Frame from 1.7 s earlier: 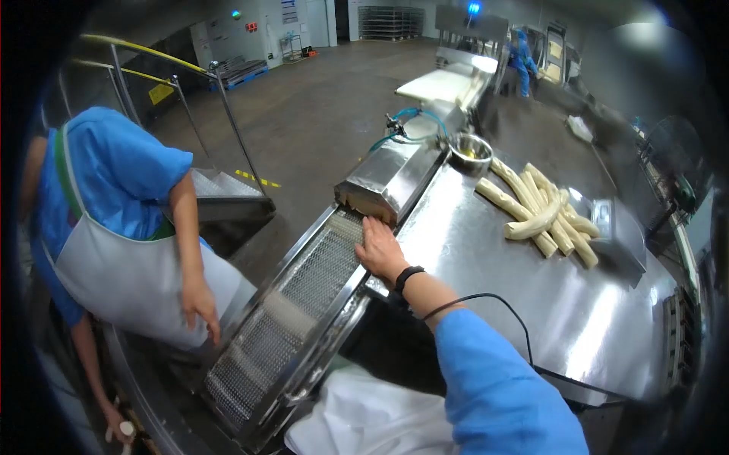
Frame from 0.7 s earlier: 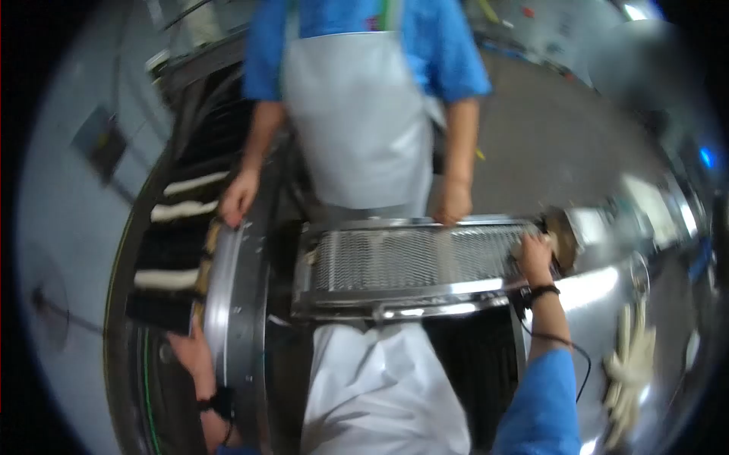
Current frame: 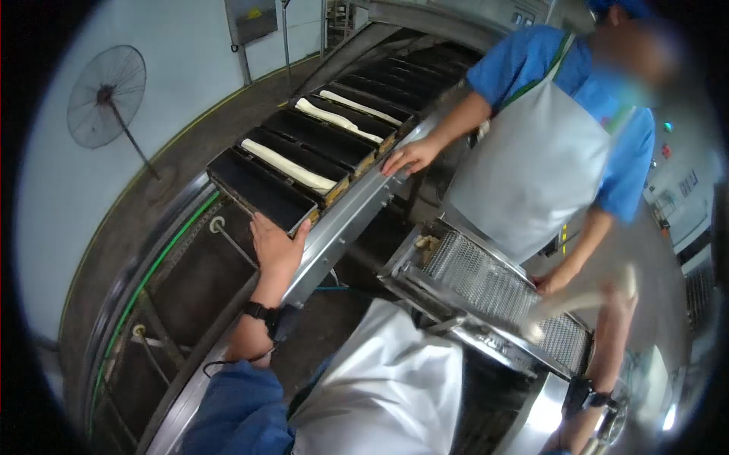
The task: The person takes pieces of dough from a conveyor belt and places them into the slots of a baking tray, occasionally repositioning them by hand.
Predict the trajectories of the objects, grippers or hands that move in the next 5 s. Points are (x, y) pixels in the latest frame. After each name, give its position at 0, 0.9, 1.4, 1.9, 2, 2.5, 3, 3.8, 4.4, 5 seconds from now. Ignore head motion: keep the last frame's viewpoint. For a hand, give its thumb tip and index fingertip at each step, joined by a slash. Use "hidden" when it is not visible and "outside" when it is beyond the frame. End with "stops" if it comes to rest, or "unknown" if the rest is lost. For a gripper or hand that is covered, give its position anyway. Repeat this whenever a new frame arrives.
long dough roll: (579, 300) (261, 183) stops
long dough roll: hidden hidden hidden (579, 340) (585, 340) (324, 136) (328, 125) (344, 112) (404, 85) (489, 49)
black slotted baking tray: (315, 153) (322, 148) (328, 145) (319, 145) (315, 146) (307, 146) (330, 135) stops
right hand: (606, 286)/(612, 270) (561, 356)/(571, 348) (577, 352)/(586, 341) (577, 348)/(580, 344) (587, 326)/(592, 321) (600, 249)/(572, 178) (571, 368)/(577, 359) (578, 368)/(585, 366) (601, 314)/(605, 313) (602, 310)/(611, 309)

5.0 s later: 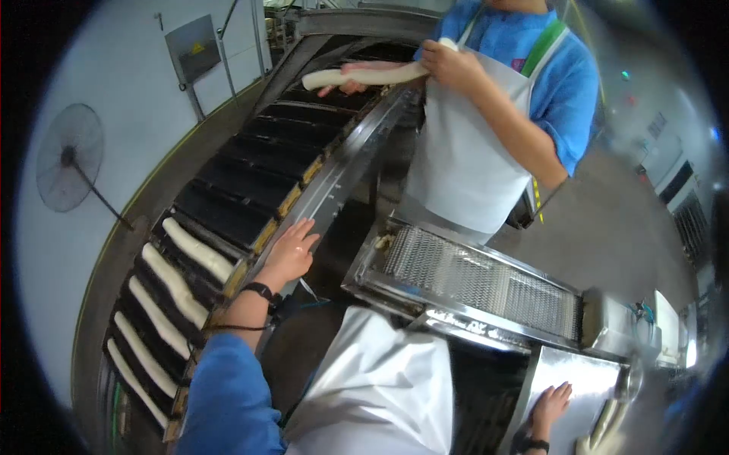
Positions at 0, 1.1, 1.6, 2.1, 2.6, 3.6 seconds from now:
long dough roll: hidden (588, 325) (576, 319) (564, 311) (553, 309) (504, 208)
black slotted baking tray: hidden (329, 121) (329, 121) (285, 128) (274, 125) (238, 148)
left hand: (307, 253)/(316, 239) (315, 248)/(320, 232) (308, 236)/(302, 201) (296, 201)/(268, 192) (292, 198)/(264, 206) (280, 201)/(234, 205)
right hand: (552, 390)/(567, 384) (556, 346)/(576, 342) (556, 328)/(574, 325) (556, 318)/(574, 315) (530, 312)/(536, 291) (535, 167)/(527, 163)

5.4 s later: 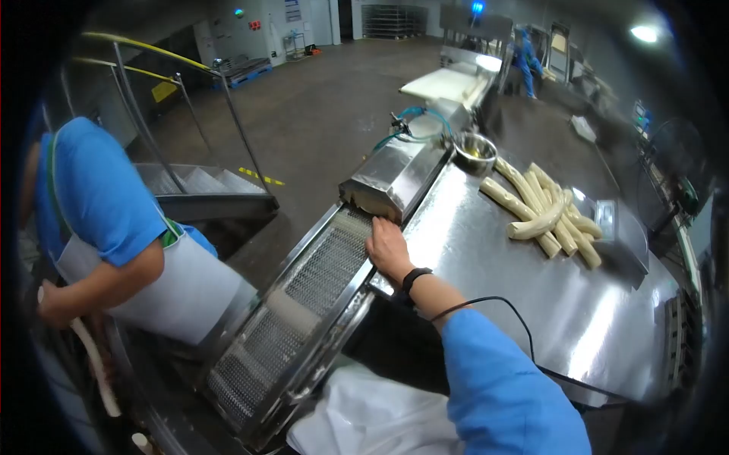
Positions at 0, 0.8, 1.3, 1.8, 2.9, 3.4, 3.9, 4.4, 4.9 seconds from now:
long dough roll: hidden (361, 200) (357, 224) (306, 262) hidden hidden hidden hidden hidden
long dough roll: hidden hidden hidden hidden hidden (351, 187) (326, 165) (280, 183) (186, 189)
black slotted baking tray: hidden hidden (132, 445) outside outside outside hidden hidden hidden

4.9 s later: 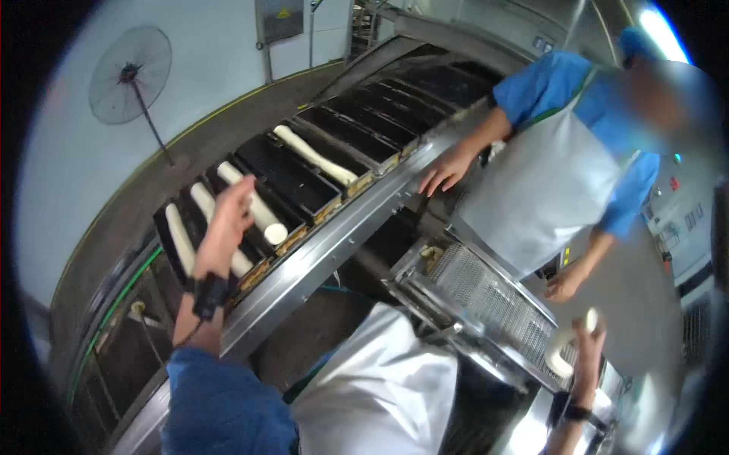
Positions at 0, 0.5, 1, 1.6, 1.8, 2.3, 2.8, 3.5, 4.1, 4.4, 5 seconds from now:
long dough roll: (252, 202) (251, 194) (246, 182) (246, 182) (246, 182) (246, 182) (246, 182) (246, 182) hidden hidden hidden
long dough roll: (566, 339) (317, 151) (280, 160) (280, 160) (280, 160) (280, 160) (280, 160) (280, 160) hidden hidden hidden
long dough roll: (314, 157) (314, 157) (312, 151) (303, 137) stops
long dough roll: hidden hidden (598, 323) (598, 323) (598, 323) (604, 278) (607, 247) (486, 44) (481, 29) stops
long dough roll: hidden hidden hidden hidden hidden hidden hidden hidden (627, 191) (630, 179) (624, 138)
left hand: (245, 182)/(248, 181) (280, 204)/(274, 192) (348, 179)/(357, 158) (443, 161)/(451, 155) (455, 152)/(459, 145) (470, 135)/(473, 129) (484, 118)/(486, 114) (494, 105)/(495, 102) (503, 95)/(504, 92) (509, 90)/(510, 88) (521, 81)/(521, 80)
right hand: (578, 324)/(584, 315) (564, 178)/(520, 119) (575, 299)/(584, 289) (598, 355)/(609, 358) (607, 323)/(618, 325) (608, 257)/(616, 241) (597, 219)/(601, 214) (588, 57)/(581, 54) (612, 195)/(621, 194) (620, 188)/(623, 177) (621, 144)/(622, 139)

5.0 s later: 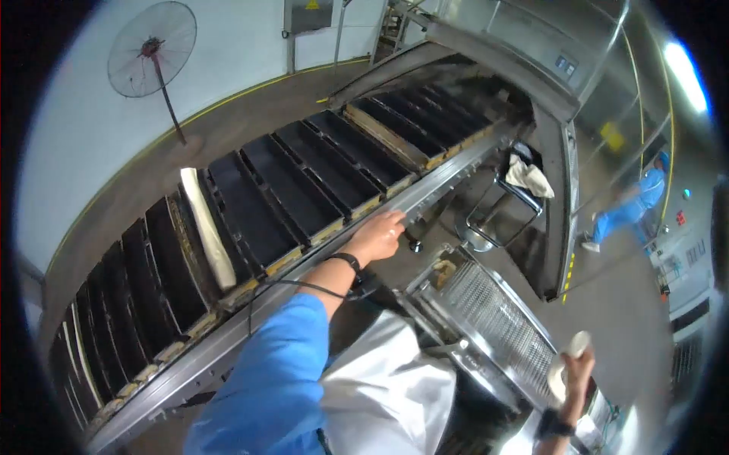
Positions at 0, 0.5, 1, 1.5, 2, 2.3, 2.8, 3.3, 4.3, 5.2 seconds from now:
long dough roll: (564, 364) (316, 181) (337, 167) stops
long dough roll: hidden hidden hidden (599, 335) (596, 327) (593, 325) (584, 320) (573, 322) (363, 119) (312, 144)
long dough roll: hidden hidden hidden hidden hidden hidden hidden hidden (590, 336) (585, 290)
black slotted baking tray: (298, 188) (298, 188) (298, 188) (241, 208) (224, 229) (226, 227) (290, 190) (365, 146) (372, 136) (285, 183)
left hand: (389, 238)/(395, 230) (398, 232)/(399, 229) (410, 194)/(413, 179) (176, 243)/(173, 246) (176, 273)/(173, 281) (180, 278)/(176, 285) (243, 223)/(235, 234) (359, 161)/(332, 162) (341, 170)/(327, 161) (360, 165)/(341, 158)
right hand: (561, 357)/(572, 343) (551, 271)/(534, 183) (556, 256)/(558, 243) (573, 336)/(587, 329) (582, 329)/(593, 312) (579, 321)/(588, 309) (562, 306)/(568, 296) (550, 304)/(559, 299) (567, 316)/(583, 299) (600, 272)/(607, 262)

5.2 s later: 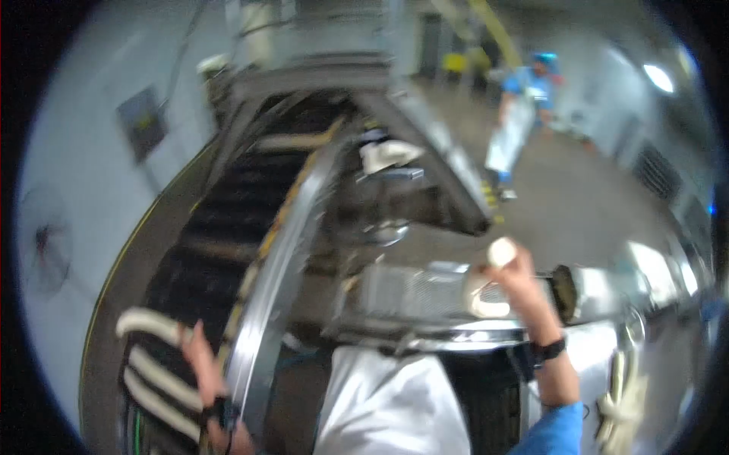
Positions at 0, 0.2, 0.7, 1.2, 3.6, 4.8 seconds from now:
long dough roll: (154, 324) (150, 330) (153, 356) (158, 378) (129, 326) hidden
long dough roll: (484, 282) (372, 237) (178, 339) (178, 339) (178, 339) hidden
left hand: (198, 322)/(183, 322) (190, 335)/(176, 341) (163, 356)/(167, 356) (172, 372)/(170, 383) (325, 203)/(309, 192) (316, 187)/(301, 176)
right hand: (482, 271)/(486, 252) (428, 214)/(400, 182) (425, 271)/(420, 240) (532, 270)/(529, 255) (489, 224)/(496, 221) (473, 191)/(473, 176)

